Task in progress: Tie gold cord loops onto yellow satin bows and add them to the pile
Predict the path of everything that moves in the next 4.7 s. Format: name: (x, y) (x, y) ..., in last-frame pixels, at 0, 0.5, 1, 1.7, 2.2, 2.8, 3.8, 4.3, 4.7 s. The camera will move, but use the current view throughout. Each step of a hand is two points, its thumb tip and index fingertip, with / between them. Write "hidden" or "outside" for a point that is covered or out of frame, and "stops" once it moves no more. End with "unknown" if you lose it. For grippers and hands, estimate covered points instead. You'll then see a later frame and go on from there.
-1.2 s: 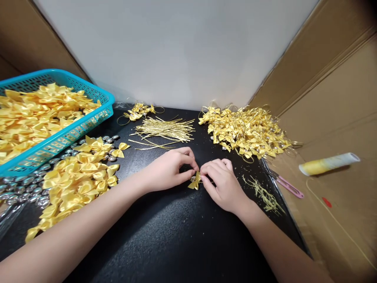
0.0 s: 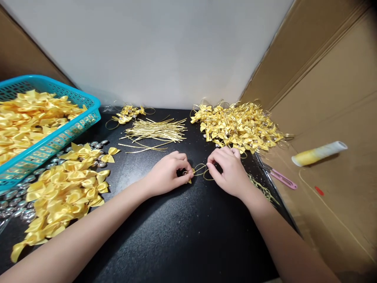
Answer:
yellow satin bow: (190, 175) (188, 172) (187, 173) (185, 169) (184, 169) (184, 170) (182, 169) (185, 173) (185, 176)
length of gold cord: (201, 167) (204, 165) (198, 166) (190, 167) (191, 168) (191, 167) (193, 166) (205, 165) (204, 164)
left hand: (193, 175)/(191, 179) (191, 171)/(189, 175) (190, 170)/(188, 174) (188, 167)/(185, 172) (186, 166)/(188, 167) (188, 166)/(187, 169) (186, 164)/(184, 168) (188, 168)/(185, 173) (187, 172)/(186, 176)
right hand: (210, 163)/(211, 168) (214, 161)/(214, 164) (194, 168)/(192, 172) (197, 168)/(196, 172) (196, 167)/(195, 172) (197, 166)/(196, 170) (201, 164)/(200, 170) (225, 161)/(225, 155) (271, 176)/(274, 174)

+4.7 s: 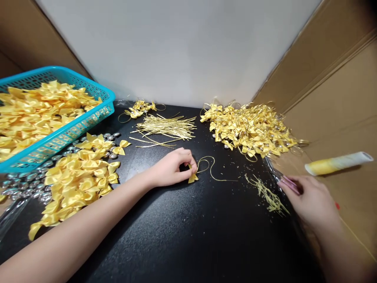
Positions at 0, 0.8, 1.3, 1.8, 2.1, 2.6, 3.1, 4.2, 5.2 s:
length of gold cord: (212, 164) (206, 158) (202, 154) (201, 154) (200, 153) (200, 154) (201, 154) (196, 158) (199, 153)
pink thread snips: (287, 183) (214, 173) (208, 174) (207, 174) (206, 175) (206, 174) (206, 174) (222, 160) (227, 160)
left hand: (195, 170)/(193, 174) (195, 167)/(190, 170) (192, 169)/(195, 174) (193, 171)/(194, 172) (192, 171)/(195, 173) (198, 168)/(196, 173) (198, 165)/(193, 173) (186, 151)/(183, 145) (198, 169)/(193, 174)
right hand: (281, 183)/(284, 181) (218, 176)/(216, 176) (211, 178)/(210, 179) (211, 178)/(211, 180) (209, 179)/(209, 181) (208, 178)/(207, 179) (207, 177)/(207, 178) (222, 162)/(221, 160) (202, 174)/(202, 177)

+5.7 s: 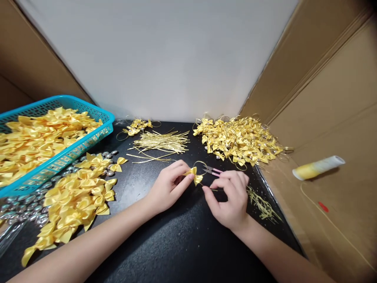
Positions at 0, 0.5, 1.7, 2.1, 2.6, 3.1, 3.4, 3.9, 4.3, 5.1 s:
yellow satin bow: (194, 175) (197, 181) (197, 181) (197, 179) (199, 178) (199, 181) (197, 183) (199, 183) (201, 185) (199, 188)
left hand: (193, 176)/(193, 183) (194, 183)/(198, 183) (196, 189)/(196, 187) (197, 185)/(197, 187) (196, 186)/(196, 190) (198, 187)/(192, 196) (196, 186)/(192, 194) (197, 188)/(193, 195) (198, 189)/(193, 198) (198, 184)/(190, 197)
right hand: (205, 185)/(210, 189) (204, 188)/(202, 186) (203, 183)/(202, 189) (202, 182)/(202, 189) (202, 184)/(202, 190) (206, 182)/(207, 191) (205, 185)/(206, 191) (204, 185)/(204, 190) (205, 185)/(208, 196) (204, 182)/(207, 194)

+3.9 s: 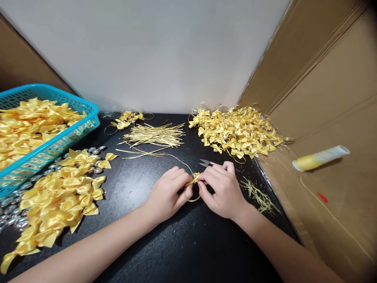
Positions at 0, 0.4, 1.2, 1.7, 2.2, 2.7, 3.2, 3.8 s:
left hand: (193, 184)/(189, 192) (194, 185)/(188, 194) (193, 180)/(184, 194) stops
right hand: (200, 180)/(200, 186) (201, 181)/(204, 192) (199, 177)/(203, 190) (204, 179)/(204, 184) (200, 185)/(202, 194) (204, 184)/(209, 197) (205, 184)/(201, 191) (203, 184)/(205, 196)

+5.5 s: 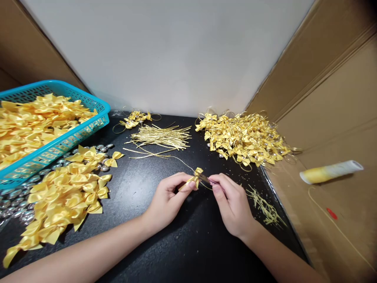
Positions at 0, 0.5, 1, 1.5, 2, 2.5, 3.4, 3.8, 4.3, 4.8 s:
left hand: (196, 184)/(198, 191) (195, 183)/(198, 190) (194, 183)/(197, 191) (194, 183)/(195, 191) (194, 183)/(194, 192) (193, 182)/(194, 191) (191, 181)/(190, 194) stops
right hand: (215, 185)/(206, 185) (217, 186)/(209, 187) (217, 186)/(211, 186) (216, 184)/(210, 186) (215, 183)/(210, 186) (219, 181)/(213, 184) (208, 188)/(212, 184) (206, 190)/(209, 184) stops

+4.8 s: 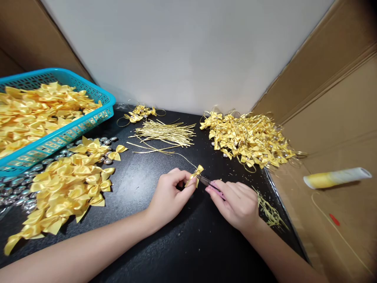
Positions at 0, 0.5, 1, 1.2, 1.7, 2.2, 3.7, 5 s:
yellow satin bow: (197, 174) (196, 174) (200, 176) (203, 182) (207, 183) (218, 169) (216, 122) hidden
pink thread snips: (213, 186) (212, 187) (238, 171) (248, 183) (246, 175) (243, 193) (221, 122) (225, 137)
left hand: (194, 180)/(190, 192) (194, 180)/(190, 193) (195, 180)/(193, 193) (199, 186)/(199, 196) (202, 184)/(196, 199) (197, 180)/(197, 179) (197, 181)/(197, 184) (197, 181)/(198, 185)
right hand: (210, 190)/(212, 185) (210, 189)/(211, 188) (238, 169)/(231, 180) (218, 179)/(234, 193) (215, 182)/(235, 189) (239, 169)/(249, 190) (216, 121)/(217, 118) (217, 132)/(216, 150)

